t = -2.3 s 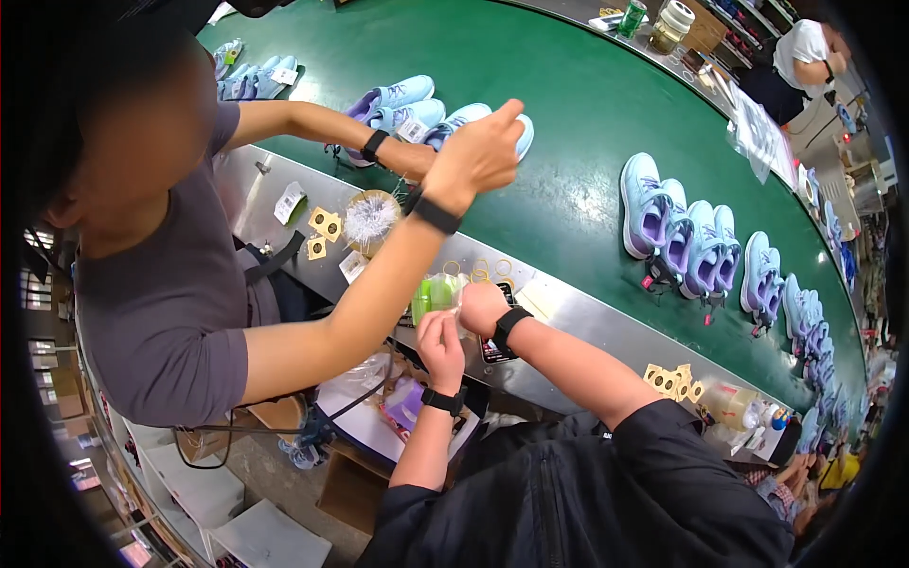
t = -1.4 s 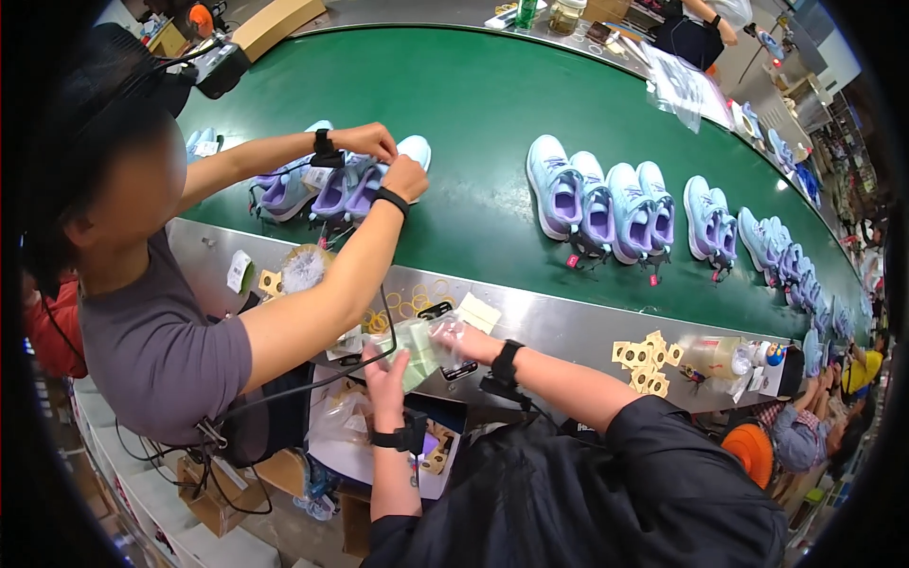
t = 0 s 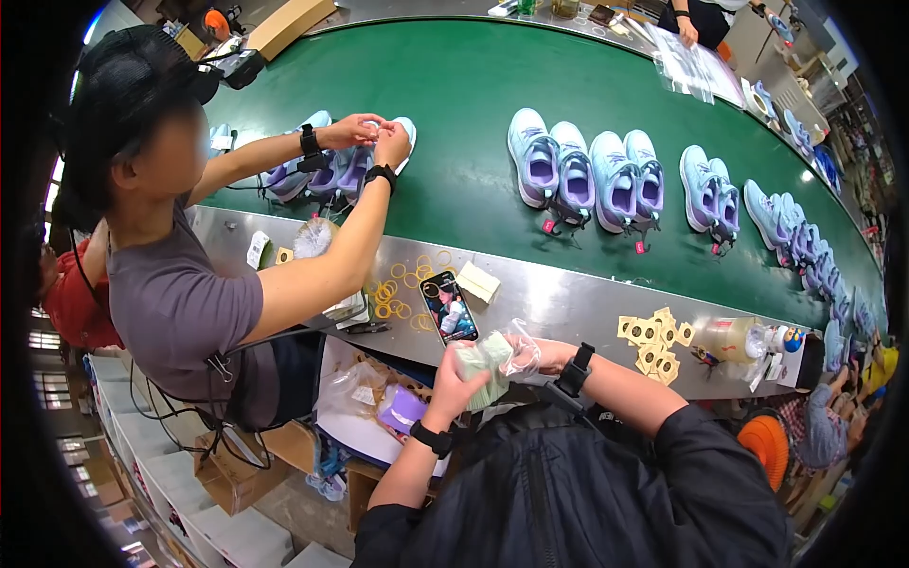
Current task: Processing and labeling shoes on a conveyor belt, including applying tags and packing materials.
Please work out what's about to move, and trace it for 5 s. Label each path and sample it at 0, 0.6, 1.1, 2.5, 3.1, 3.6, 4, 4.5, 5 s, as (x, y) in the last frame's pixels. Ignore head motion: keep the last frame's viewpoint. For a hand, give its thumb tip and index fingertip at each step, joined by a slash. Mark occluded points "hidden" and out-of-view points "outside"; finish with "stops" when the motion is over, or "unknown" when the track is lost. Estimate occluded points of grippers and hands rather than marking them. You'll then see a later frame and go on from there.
clear plastic bag of labels: (490, 362) (464, 324) (439, 300) stops
stack of white barcode labels: hidden (541, 296) (583, 321) (579, 335) (602, 338) (603, 333) (661, 339) stops
white barcode tag: hidden hidden hidden hidden hidden hidden (674, 347) (685, 304) (662, 323)
left hand: (485, 373)/(473, 346) (431, 318)/(430, 308) (503, 322)/(474, 287) (465, 330)/(461, 329) (613, 330)/(605, 313) (613, 319)/(612, 306) (671, 332)/(673, 331) (670, 296)/(668, 291) (656, 316)/(654, 312)
right hand: (503, 370)/(481, 353) (562, 284)/(560, 298) (616, 311)/(576, 299) (594, 320)/(594, 310) (671, 319)/(667, 314) (660, 332)/(663, 326) (678, 327)/(677, 327) (707, 288)/(694, 277) (680, 290)/(671, 286)

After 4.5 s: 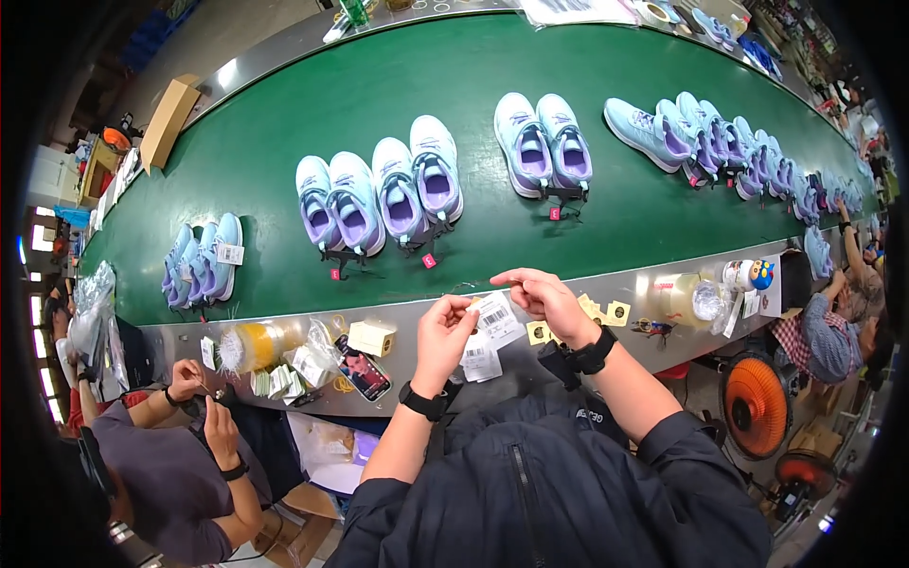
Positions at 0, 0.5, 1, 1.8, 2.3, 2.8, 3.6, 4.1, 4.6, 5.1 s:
white barcode tag: (496, 318) (483, 345) (494, 319) (511, 300) (515, 296) (534, 278) hidden hidden hidden (473, 203)
pair of light blue sneakers: (418, 182) (418, 182) (418, 182) (418, 182) (418, 182) (418, 182) (439, 201) (428, 204) (410, 207) (422, 189)
left hand: (475, 313)/(472, 307) (471, 339)/(469, 334) (475, 307)/(473, 296) (499, 303)/(497, 297) (498, 284)/(508, 277) (515, 256)/(504, 255) (449, 231)/(438, 225) (435, 214)/(433, 211) (376, 191)/(378, 194) (403, 205)/(402, 198)
right hand: (520, 289)/(495, 282) (487, 302)/(477, 298) (537, 242)/(524, 245) (515, 295)/(507, 274) (520, 285)/(507, 266) (520, 257)/(521, 260) (480, 211)/(480, 211) (451, 211)/(449, 213) (438, 200)/(440, 196) (419, 199)/(417, 200)

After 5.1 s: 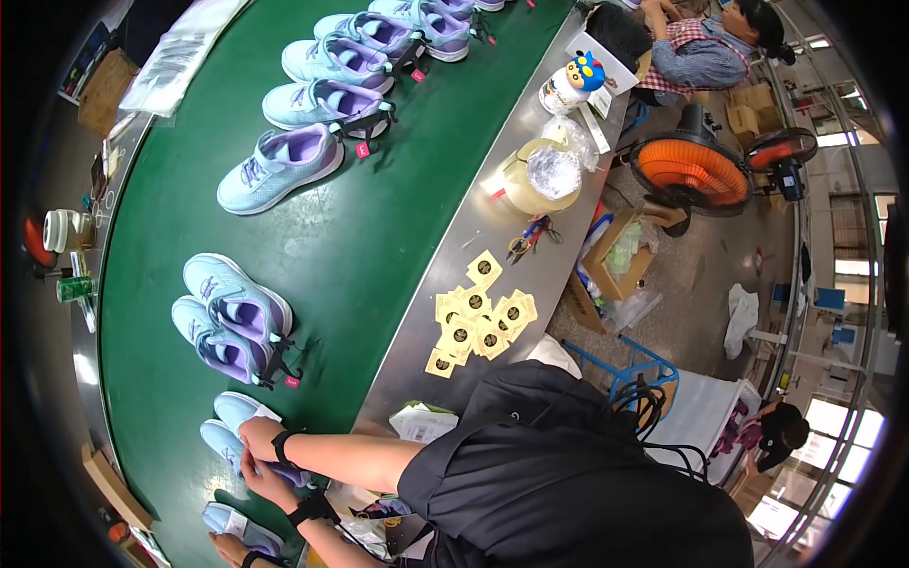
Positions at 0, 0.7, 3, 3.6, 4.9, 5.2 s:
white barcode tag: (267, 416) (269, 414) (259, 452) stops
pair of light blue sneakers: (244, 433) (245, 434) (259, 473) stops
left hand: (253, 456)/(247, 448) (252, 454)/(234, 456) (502, 347)/(454, 333) (526, 346)/(478, 335) (512, 328)/(464, 315) (493, 372)/(455, 353)
right hand: (251, 445)/(252, 444) (249, 442)/(250, 441) (599, 348)/(600, 350) (565, 316)/(562, 317) (568, 279)/(565, 274) (552, 283)/(548, 267)

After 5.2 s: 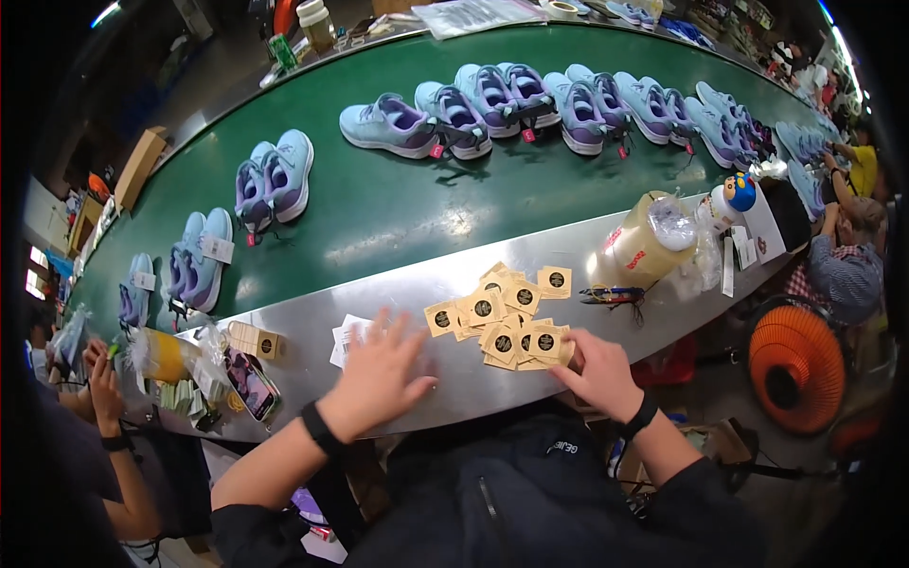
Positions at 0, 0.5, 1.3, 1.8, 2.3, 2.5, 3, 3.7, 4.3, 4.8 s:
white barcode tag: hidden (382, 355) (452, 265) (380, 217) (394, 175) (413, 178) (428, 167) (500, 163) (528, 167) hidden
tan tag with black logo: (557, 348) (558, 341) (433, 214) (355, 197) (393, 172) (412, 175) (428, 166) (497, 158) (524, 164) hidden
pair of light blue sneakers: (416, 124) (416, 124) (416, 124) (416, 124) (416, 124) (416, 124) (416, 124) (416, 124) (389, 175) (388, 186)
left hand: (429, 385)/(419, 328) (367, 344)/(358, 333) (422, 245)/(421, 246) (361, 192)/(358, 188) (392, 190)/(382, 181) (409, 193)/(399, 182) (427, 180)/(422, 171) (475, 125)/(479, 138) (408, 217)/(391, 204) (407, 158)/(396, 165)
right hand: (561, 364)/(569, 347) (567, 343)/(572, 342) (451, 220)/(431, 223) (445, 171)/(427, 169) (411, 177)/(387, 141) (431, 177)/(406, 142) (443, 164)/(428, 129) (493, 141)/(491, 148) (513, 143)/(513, 148) (432, 151)/(430, 154)

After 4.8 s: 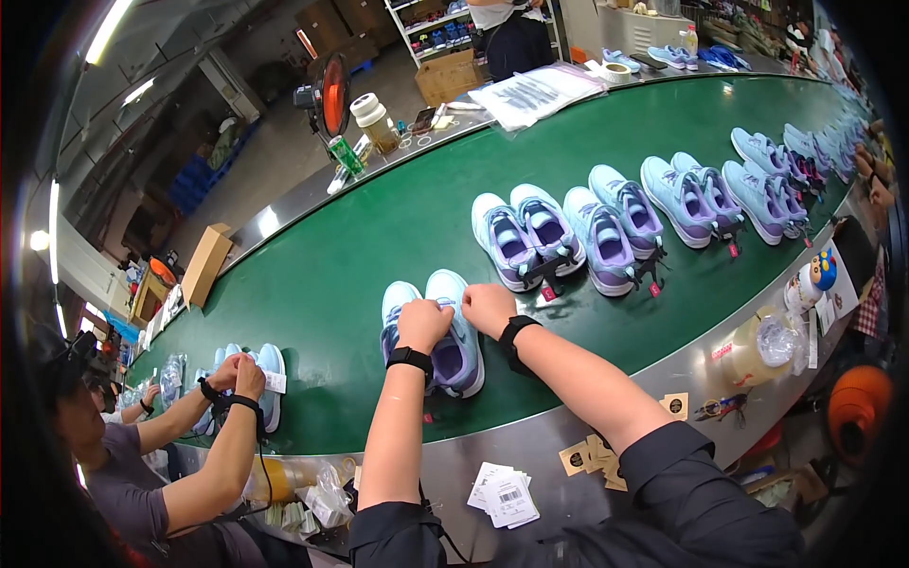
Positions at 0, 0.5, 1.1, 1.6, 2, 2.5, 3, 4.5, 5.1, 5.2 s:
white barcode tag: hidden hidden (465, 311) (483, 315) (473, 316) (482, 321) hidden (400, 387) stops
pair of light blue sneakers: (527, 236) (527, 236) (527, 236) (527, 236) (527, 236) (527, 236) (527, 236) (496, 343) (462, 381) (462, 381)
pair of light blue sneakers: (614, 229) (614, 229) (614, 229) (614, 229) (614, 229) (614, 229) (614, 229) (593, 308) (550, 368) (550, 368)
left hand: (444, 312)/(436, 318) (446, 314)/(439, 311) (431, 288)/(434, 289) (449, 315)/(453, 294) (446, 317)/(447, 301) (447, 315)/(443, 305) (452, 305)/(449, 296) (583, 407)/(548, 381) (464, 535)/(413, 522) (467, 533)/(416, 518)
right hand: (468, 305)/(467, 306) (453, 314)/(454, 312) (462, 295)/(458, 298) (459, 305)/(459, 306) (453, 311)/(454, 311) (455, 314)/(455, 314) (460, 306)/(460, 306) (609, 319)/(619, 300) (677, 300)/(666, 294) (682, 298)/(672, 294)

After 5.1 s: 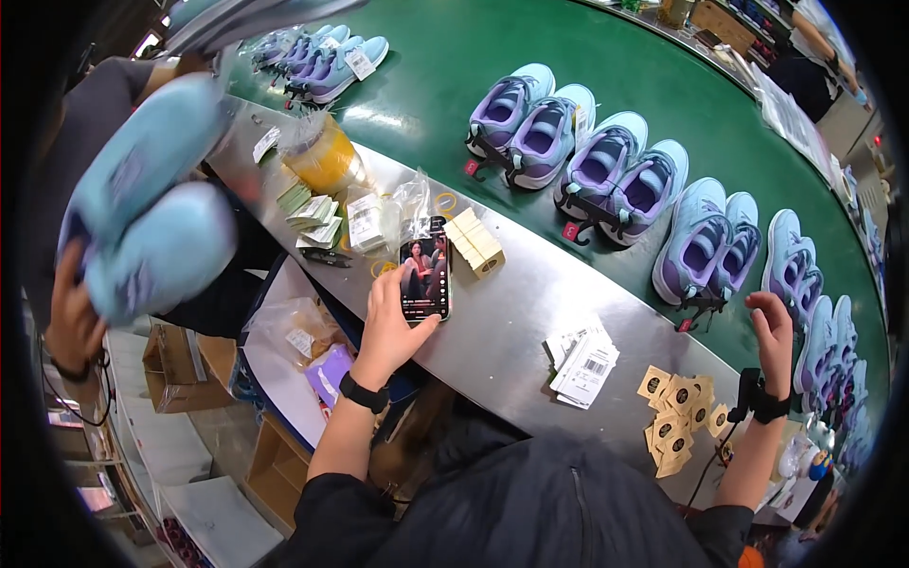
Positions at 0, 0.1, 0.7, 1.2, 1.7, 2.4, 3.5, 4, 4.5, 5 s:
white barcode tag: hidden hidden hidden hidden hidden hidden (625, 363) (687, 414) (748, 452) hidden
tan tag with black logo: hidden hidden hidden hidden hidden hidden (682, 449) (715, 442) (756, 429) hidden
left hand: (432, 317)/(402, 266) (434, 318)/(408, 265) (436, 298)/(412, 261) (458, 297)/(444, 263) (452, 296)/(430, 264) (452, 298)/(433, 266) (614, 380)/(631, 338) (688, 391)/(692, 382) (757, 435)/(755, 431) (768, 491)/(771, 487)
right hand: (754, 313)/(750, 301) (756, 317)/(752, 307) (754, 326)/(751, 317) (754, 343)/(752, 333) (753, 357)/(752, 347) (751, 371)/(750, 360) (673, 461)/(697, 438) (720, 444)/(728, 436) (782, 472)/(783, 467) (795, 494)/(798, 492)

